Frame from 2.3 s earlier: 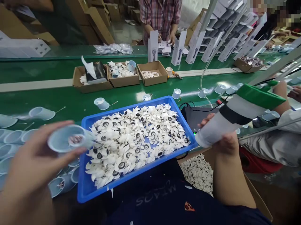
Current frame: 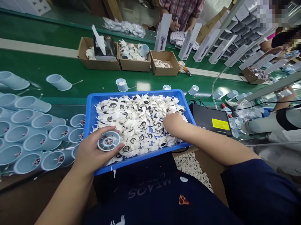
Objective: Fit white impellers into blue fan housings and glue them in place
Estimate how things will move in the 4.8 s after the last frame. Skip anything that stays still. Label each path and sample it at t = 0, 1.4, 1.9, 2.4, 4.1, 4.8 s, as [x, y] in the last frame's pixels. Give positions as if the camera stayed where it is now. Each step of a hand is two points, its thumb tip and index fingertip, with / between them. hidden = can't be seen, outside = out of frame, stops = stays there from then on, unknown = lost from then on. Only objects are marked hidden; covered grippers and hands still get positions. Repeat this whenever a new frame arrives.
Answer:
glue dispenser with green cap: [277, 120] [277, 120] [277, 120] [242, 115] [249, 108] [249, 108]
light blue fan housing: [109, 141] [142, 128] [125, 86] stops
light blue fan housing: [59, 82] [59, 82] [59, 82] [69, 76] [111, 134] [113, 138]
white impeller: hidden [144, 128] [124, 84] stops
left hand: [122, 141]/[115, 129] [141, 133]/[139, 117] [90, 72]/[85, 69] [80, 81]/[64, 65] [123, 136]/[113, 125] [126, 139]/[120, 129]
right hand: [168, 124]/[165, 124] [170, 144]/[168, 139] [233, 137]/[274, 137] [225, 123]/[221, 112] [174, 127]/[170, 120] [174, 120]/[171, 121]

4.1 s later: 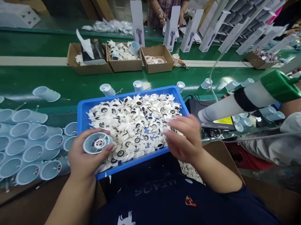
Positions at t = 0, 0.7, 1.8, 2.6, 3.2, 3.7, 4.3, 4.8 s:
glue dispenser with green cap: [247, 100] [247, 100] [247, 100] [247, 100] [238, 108] [233, 112] [241, 121] hidden
light blue fan housing: [96, 143] [103, 146] [123, 162] [79, 113] [71, 92] stops
light blue fan housing: [46, 94] [46, 94] [46, 94] [46, 94] [58, 90] [57, 118] [31, 93] [149, 174]
white impeller: hidden hidden [140, 151] [74, 111] [68, 92] stops
left hand: [113, 142]/[102, 132] [117, 146]/[110, 135] [133, 169]/[130, 146] [93, 119]/[77, 103] [68, 89]/[62, 86] [64, 107]/[63, 106] [52, 93]/[43, 90] [161, 171]/[157, 156]
right hand: [166, 128]/[162, 121] [169, 119]/[167, 121] [151, 151]/[148, 143] [187, 137]/[187, 130] [214, 115]/[225, 108] [212, 117]/[217, 107] [224, 129]/[220, 113] unknown

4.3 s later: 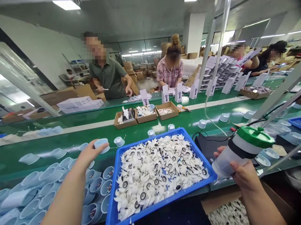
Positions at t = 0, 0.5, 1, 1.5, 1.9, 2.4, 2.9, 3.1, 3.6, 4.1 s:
glue dispenser with green cap: [238, 151] [186, 137] [187, 136] [240, 145] stops
light blue fan housing: [102, 146] [171, 199] [175, 198] [129, 183] [129, 186] [129, 185] [127, 189] [137, 201] [146, 204] [149, 200]
white impeller: hidden hidden hidden hidden hidden hidden [165, 165] [168, 179] [168, 191] [162, 202]
left hand: [109, 144]/[104, 143] [182, 207]/[176, 188] [190, 212]/[181, 191] [139, 188]/[129, 176] [141, 190]/[131, 177] [141, 189]/[131, 176] [141, 191]/[129, 179] [145, 205]/[143, 183] [155, 212]/[151, 188] [155, 199]/[153, 184]
right hand: [228, 160]/[223, 146] [183, 162]/[170, 150] [180, 163]/[171, 153] unknown

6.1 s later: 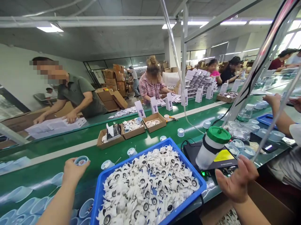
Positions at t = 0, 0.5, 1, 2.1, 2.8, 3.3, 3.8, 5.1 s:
glue dispenser with green cap: [211, 148] [213, 151] [177, 158] [215, 137] stops
light blue fan housing: [81, 162] outside outside outside outside outside outside [108, 162]
white impeller: hidden hidden hidden hidden hidden [126, 216] outside [108, 160]
left hand: [92, 158]/[82, 162] outside/[121, 208] outside outside/[105, 220] outside/[113, 217] outside/[102, 223] outside/[124, 221] [114, 163]/[110, 161]
right hand: [213, 166]/[240, 160] [207, 164]/[202, 153] [175, 194]/[161, 179] [148, 209]/[141, 204] [152, 194]/[153, 193] [137, 212]/[137, 206] outside/[138, 221] [210, 174]/[219, 165]

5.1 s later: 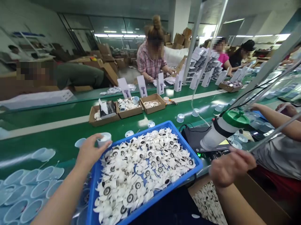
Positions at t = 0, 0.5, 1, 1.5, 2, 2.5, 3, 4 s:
glue dispenser with green cap: [222, 129] [222, 129] [225, 133] [190, 134] [187, 130] [210, 131] stops
light blue fan housing: [104, 139] [115, 141] stops
light blue fan housing: [81, 143] [91, 143] [83, 153] [167, 197] [172, 202] [102, 196] [103, 193] [131, 196]
white impeller: [104, 137] [114, 140] stops
left hand: [111, 140]/[105, 138] [97, 142]/[94, 138] [91, 149]/[82, 139] [169, 196]/[169, 185] [175, 210]/[174, 194] [115, 194]/[103, 184] [116, 195]/[104, 183] [136, 200]/[138, 181]
right hand: [214, 157]/[230, 150] [215, 130]/[228, 121] [217, 140]/[222, 129] [192, 158]/[168, 147] [185, 157]/[167, 149] [159, 169]/[154, 165] [143, 166]/[141, 165] [141, 193]/[138, 193]

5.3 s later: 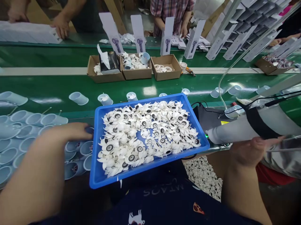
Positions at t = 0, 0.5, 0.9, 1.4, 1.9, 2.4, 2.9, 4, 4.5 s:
glue dispenser with green cap: hidden [258, 113] [239, 99] [231, 96] [285, 125] stops
light blue fan housing: [89, 131] [132, 148] [172, 174] [172, 177] [116, 150] [108, 152] [106, 151] [83, 110] [124, 92]
white impeller: hidden hidden hidden hidden hidden hidden [144, 138] [83, 108] [123, 90]
left hand: [95, 121]/[89, 119] [129, 151]/[132, 134] [179, 170]/[174, 163] [176, 181]/[174, 155] [129, 148]/[121, 135] [128, 151]/[120, 137] [125, 152]/[117, 138] [103, 109]/[92, 101] unknown

